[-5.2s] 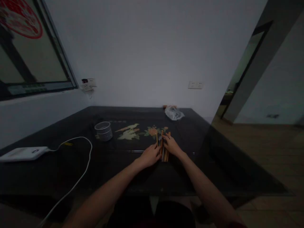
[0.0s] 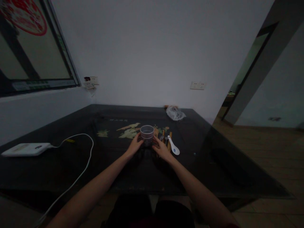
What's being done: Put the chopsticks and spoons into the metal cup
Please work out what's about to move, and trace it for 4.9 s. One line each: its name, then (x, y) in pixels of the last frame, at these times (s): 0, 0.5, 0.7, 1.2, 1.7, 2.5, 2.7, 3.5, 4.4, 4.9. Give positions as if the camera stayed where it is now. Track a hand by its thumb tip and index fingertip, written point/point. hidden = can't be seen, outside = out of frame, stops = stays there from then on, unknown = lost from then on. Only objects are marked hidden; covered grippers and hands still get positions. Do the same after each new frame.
white ceramic spoon: (174, 147) (174, 147) (174, 147) (174, 147) (174, 147) (174, 147) (174, 147) (171, 142) (174, 149) (174, 139)
left hand: (144, 141)/(144, 132) (144, 140)/(143, 132) (144, 140)/(143, 132) (144, 140)/(143, 132) (143, 140)/(143, 132) (142, 139)/(142, 131) (136, 133)/(134, 125) (167, 156)/(171, 154) stops
right hand: (152, 147)/(152, 134) (152, 147)/(152, 134) (152, 147)/(152, 134) (152, 147)/(152, 135) (152, 147)/(152, 134) (153, 146)/(152, 134) (156, 142)/(156, 131) (171, 141)/(171, 140) (174, 143)/(172, 140) (171, 142)/(172, 140)

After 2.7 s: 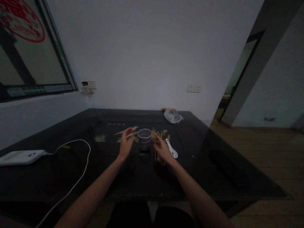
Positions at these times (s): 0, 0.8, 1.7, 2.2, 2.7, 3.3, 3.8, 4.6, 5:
white ceramic spoon: (172, 151) (169, 145) (173, 152) (172, 142) stops
left hand: (133, 137)/(132, 129) (165, 160)/(170, 158) (166, 160)/(169, 158) (165, 161)/(169, 157) (165, 161)/(168, 154) (165, 160)/(167, 154) (165, 160)/(168, 154) (164, 160)/(165, 160) (164, 160)/(165, 160)
right hand: (154, 146)/(154, 135) (169, 145)/(170, 143) (172, 146)/(171, 144) (169, 145)/(170, 143) (168, 146)/(170, 144) (168, 145)/(170, 144) (168, 145)/(167, 144) stops

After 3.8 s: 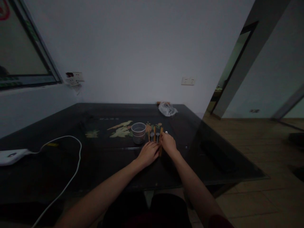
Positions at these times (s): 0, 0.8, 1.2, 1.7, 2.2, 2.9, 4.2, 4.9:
pair of wooden chopsticks: (161, 139) (161, 138) (160, 137) (160, 137) (156, 129) (154, 128) (148, 131) (147, 131)
left hand: (159, 152)/(162, 147) (158, 152)/(160, 152) (158, 152)/(159, 152) (156, 146)/(158, 144) (156, 143)/(156, 141) (153, 143)/(154, 142) (147, 144)/(150, 142) (145, 143)/(147, 142)
right hand: (162, 137)/(161, 137) (162, 138)/(161, 137) (161, 137)/(161, 137) (160, 137)/(160, 135) (155, 133)/(157, 133) (152, 134)/(156, 127) (146, 131)/(145, 130) (145, 132)/(146, 131)

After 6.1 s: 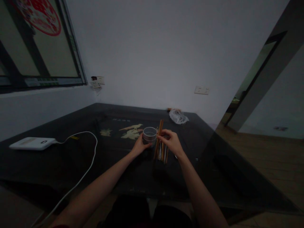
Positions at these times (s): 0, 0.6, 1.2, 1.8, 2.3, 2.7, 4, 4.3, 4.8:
pair of wooden chopsticks: (159, 139) (163, 113) (152, 124) (153, 124) (151, 124) stops
right hand: (157, 136)/(157, 135) (163, 110)/(163, 111) (151, 123)/(151, 123) (152, 123)/(152, 123) (148, 122)/(151, 123) (149, 123)/(151, 122) (174, 140)/(172, 143) stops

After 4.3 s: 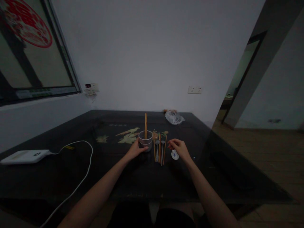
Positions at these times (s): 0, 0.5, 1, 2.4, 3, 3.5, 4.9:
pair of wooden chopsticks: (165, 150) (165, 150) (165, 150) (165, 149) (165, 149) (167, 143) (170, 147)
left hand: (148, 148)/(144, 138) (147, 146)/(143, 135) (140, 136)/(139, 129) (156, 152)/(153, 154) (157, 151)/(154, 154) (165, 154)/(163, 158) (167, 158)/(164, 157)
right hand: (169, 141)/(168, 144) (168, 142)/(168, 144) (167, 143)/(167, 145) (165, 149)/(165, 151) (166, 149)/(165, 150) (167, 145)/(167, 151) (170, 147)/(170, 151)

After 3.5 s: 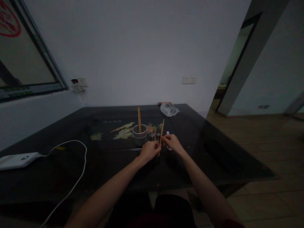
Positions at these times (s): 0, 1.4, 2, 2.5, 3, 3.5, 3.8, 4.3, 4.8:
pair of wooden chopsticks: (161, 135) (165, 138) (166, 138) (165, 133) (163, 133) (162, 132) (162, 133) (162, 128) (160, 129)
left hand: (160, 146)/(159, 150) (163, 149)/(160, 149) (162, 148)/(160, 151) (158, 135)/(156, 141) (162, 141)/(160, 144) (163, 145)/(161, 145) (162, 145)/(161, 146) (161, 145)/(161, 146) (160, 140)/(159, 137)
right hand: (162, 137)/(162, 143) (165, 139)/(165, 142) (165, 138)/(166, 142) (164, 133)/(166, 139) (162, 132)/(164, 137) (161, 135)/(163, 137) (161, 135)/(163, 137) (160, 137)/(161, 136) (159, 139)/(159, 140)

